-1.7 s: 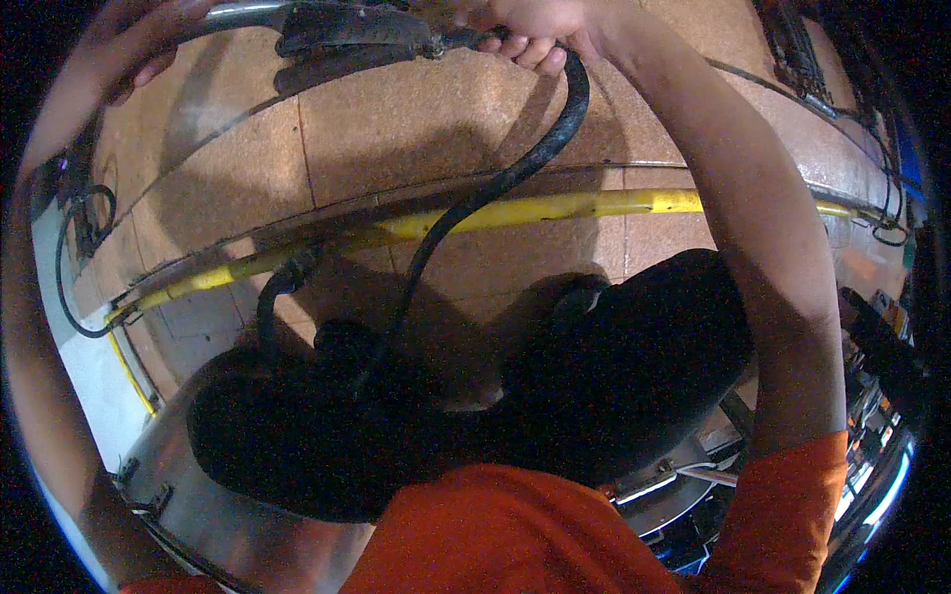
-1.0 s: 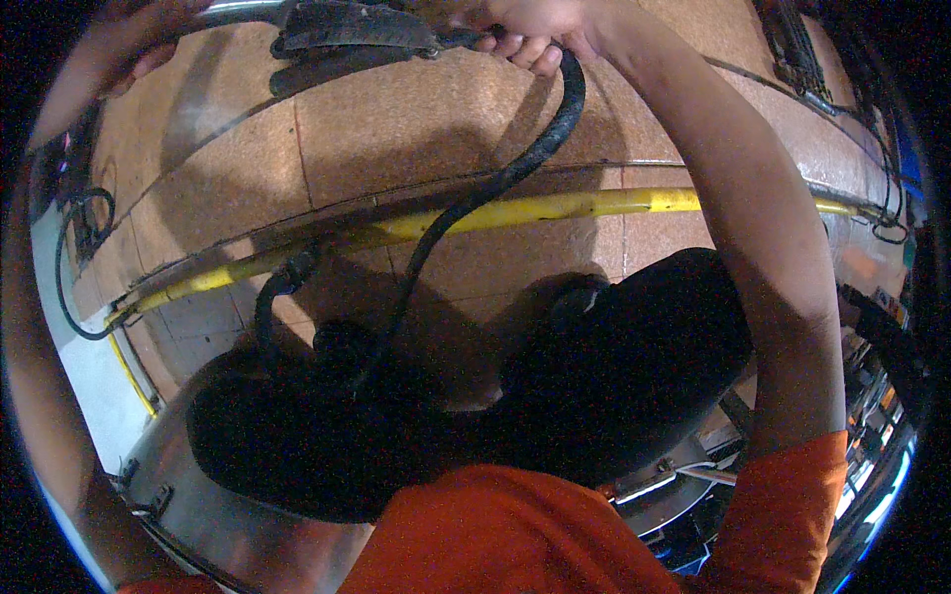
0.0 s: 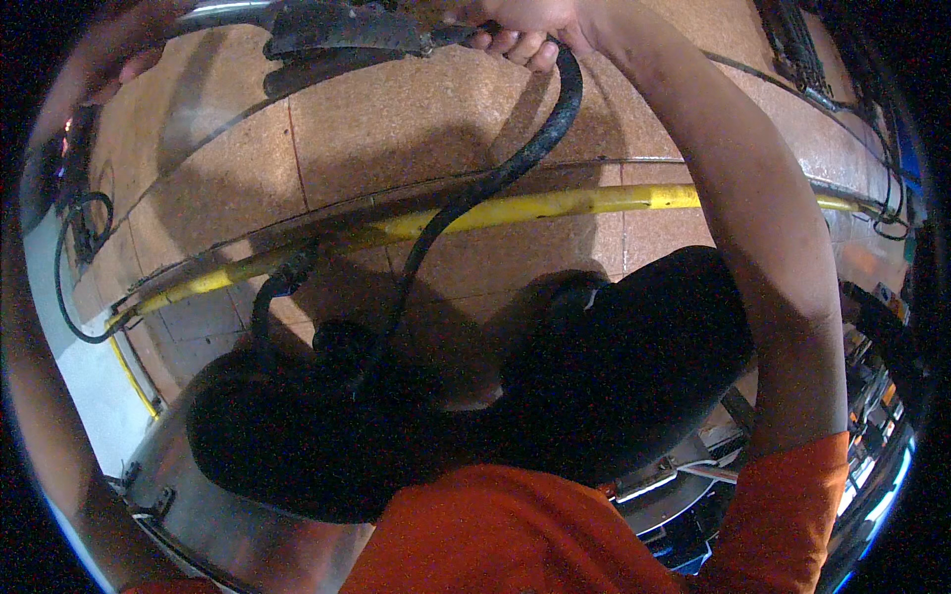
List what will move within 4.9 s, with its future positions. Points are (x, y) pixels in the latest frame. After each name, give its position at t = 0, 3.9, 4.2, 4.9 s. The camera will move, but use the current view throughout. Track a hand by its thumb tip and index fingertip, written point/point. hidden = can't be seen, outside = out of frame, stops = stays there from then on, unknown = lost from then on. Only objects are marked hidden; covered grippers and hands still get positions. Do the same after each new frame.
knife with steel handle: (290, 24) hidden (392, 24) outside

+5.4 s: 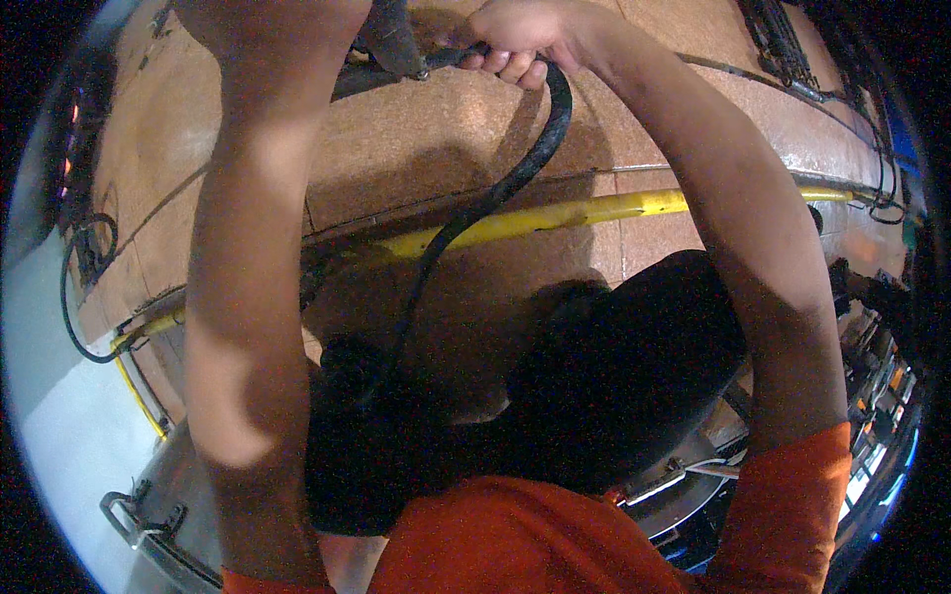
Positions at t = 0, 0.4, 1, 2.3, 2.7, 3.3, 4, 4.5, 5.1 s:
knife with steel handle: (389, 27) (394, 31) (413, 9) (180, 32) (143, 132) (281, 81) (299, 70) (327, 55) (318, 58)
black rubber gas hose with clamp: (461, 223) (464, 220) (465, 220) (472, 227) (476, 229) (480, 241) (485, 238) (478, 222) (492, 219)
right hand: (447, 43)/(461, 69) (446, 41)/(460, 67) (444, 45)/(460, 68) (439, 53)/(467, 71) (473, 66)/(479, 55) (426, 77)/(431, 26) (422, 66)/(434, 20) (434, 42)/outside (519, 22)/(539, 9)

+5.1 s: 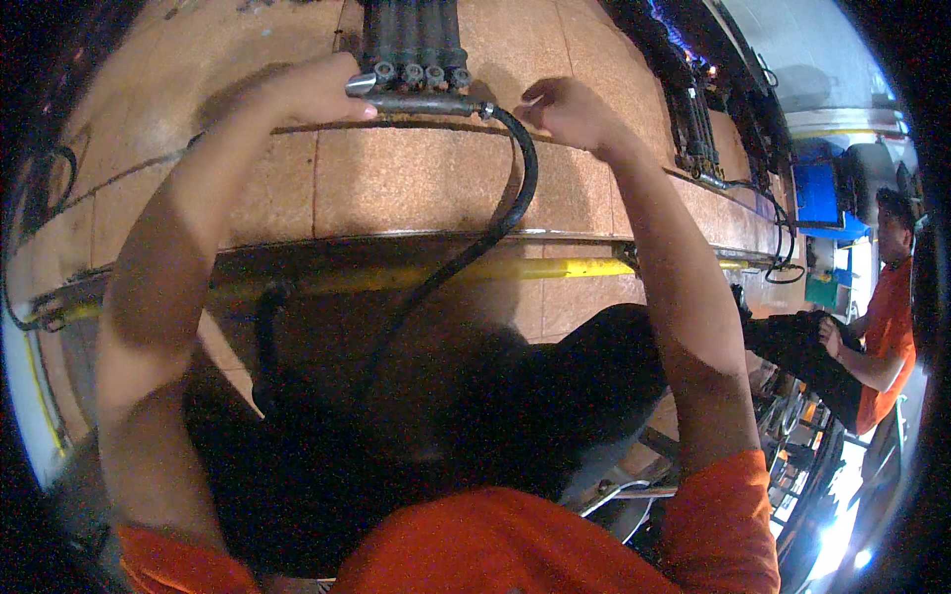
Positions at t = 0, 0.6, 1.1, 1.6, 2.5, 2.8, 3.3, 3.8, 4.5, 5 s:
knife with steel handle: (357, 85) (370, 85) (364, 89) (363, 86) (359, 89) (377, 82) (358, 88) (362, 86) stops
black rubber gas hose with clamp: (455, 264) (462, 265) (459, 267) (459, 266) (455, 269) (440, 283) (453, 270) stops
right hand: (519, 110)/(530, 102) (504, 124)/(507, 118) (504, 120)/(499, 110) (504, 118)/(500, 111) (502, 122)/(489, 109) (501, 121)/(494, 108) (505, 112)/(491, 102) (507, 115)/(496, 107) (500, 114)/(487, 107) (504, 119)/(498, 106)

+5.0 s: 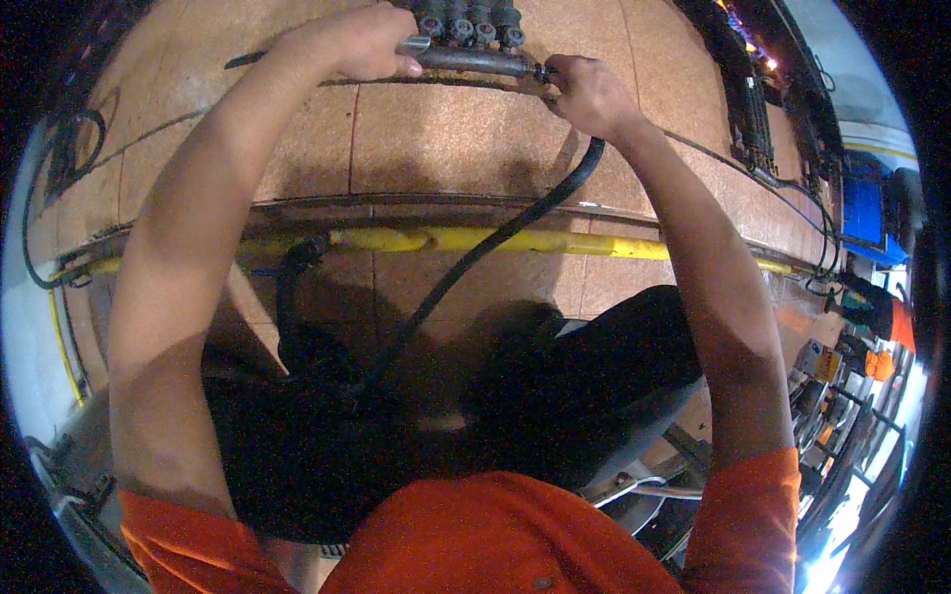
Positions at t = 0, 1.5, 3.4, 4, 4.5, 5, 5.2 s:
knife with steel handle: (410, 46) (415, 57) (413, 52) (417, 50) (415, 49) (441, 44) (420, 47)
black rubber gas hose with clamp: (493, 241) (498, 235) (489, 239) (494, 240) (493, 240) (487, 248) (470, 256)
left hand: (412, 70)/(401, 54) (419, 74)/(397, 63) (419, 70)/(397, 56) (420, 69)/(399, 54) (421, 72)/(400, 56) (418, 74)/(392, 60) (414, 67)/(380, 57)
right hand: (557, 85)/(551, 72) (545, 73)/(541, 86) (566, 69)/(555, 79) (562, 70)/(556, 89) (565, 66)/(556, 84) (574, 72)/(556, 79) (571, 73)/(562, 88)

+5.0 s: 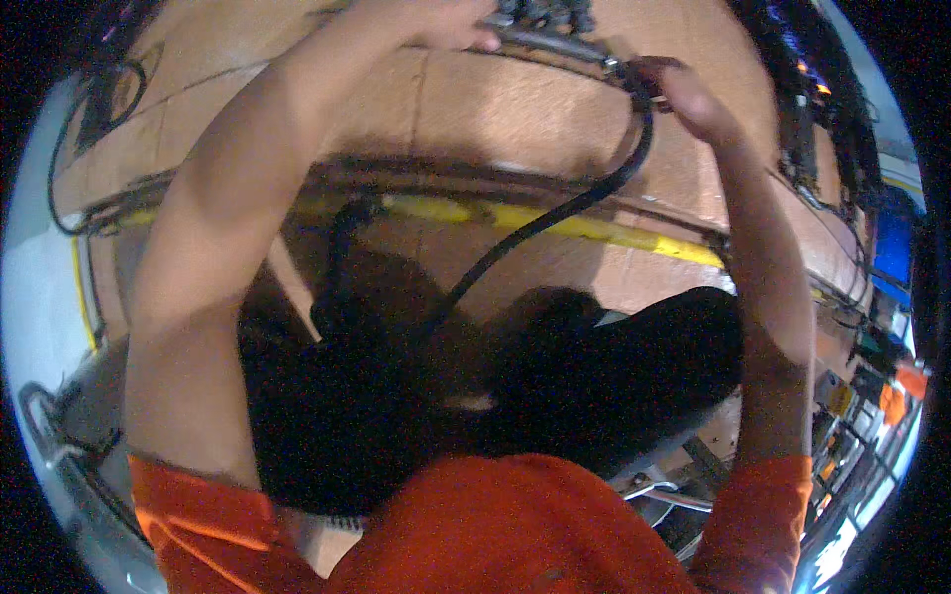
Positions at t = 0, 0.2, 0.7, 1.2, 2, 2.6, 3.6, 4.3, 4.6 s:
knife with steel handle: (493, 21) (475, 21) (262, 199) hidden hidden hidden hidden hidden hidden
black rubber gas hose with clamp: (528, 230) (510, 238) (503, 237) (534, 213) (542, 212) (538, 212) (544, 174) (515, 150) (520, 147)
left hand: (470, 49)/(442, 34) (468, 39)/(433, 27) (268, 230)/(265, 214) (265, 260)/(271, 249) (259, 248)/(254, 244) (259, 242)/(258, 238) (283, 232)/(279, 227) (286, 233)/(287, 225) (283, 227)/(275, 221)
right hand: (624, 61)/(605, 67) (622, 62)/(611, 77) (599, 42)/(588, 56) (581, 57)/(578, 70) (596, 65)/(592, 59) (608, 63)/(599, 60) (521, 3)/(527, 26) outside outside

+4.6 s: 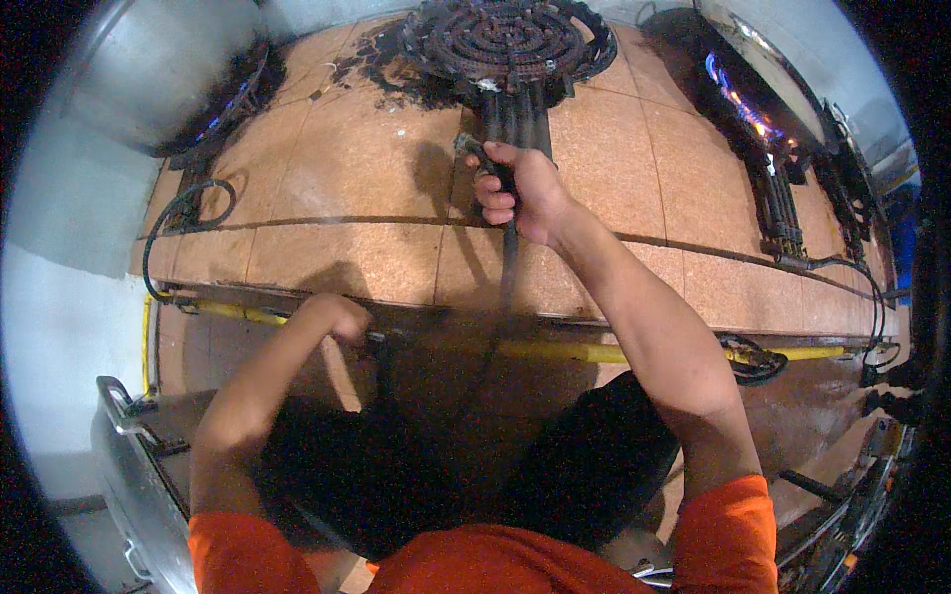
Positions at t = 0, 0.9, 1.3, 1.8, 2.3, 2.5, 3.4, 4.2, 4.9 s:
knife with steel handle: hidden (447, 95) (477, 113) (433, 82) (406, 87) (399, 88) (421, 116) (423, 102) (455, 115)
black rubber gas hose with clamp: (505, 297) (475, 272) (481, 266) (493, 269) (486, 267) (482, 274) (495, 267) (493, 272) (504, 283)
left hand: (350, 341)/(344, 336) (500, 135)/(502, 105) (512, 131)/(520, 100) (498, 98)/(481, 86) (463, 108)/(493, 65) (447, 101)/(475, 72) (500, 66)/(482, 91) (475, 118)/(479, 98) (495, 146)/(507, 118)
right hand: (487, 148)/(478, 164) (555, 129)/(537, 163) (568, 128)/(551, 166) (547, 114)/(530, 128) (531, 107)/(512, 121) (519, 115)/(500, 132) (523, 100)/(504, 106) (522, 115)/(494, 121) (499, 104)/(460, 99)

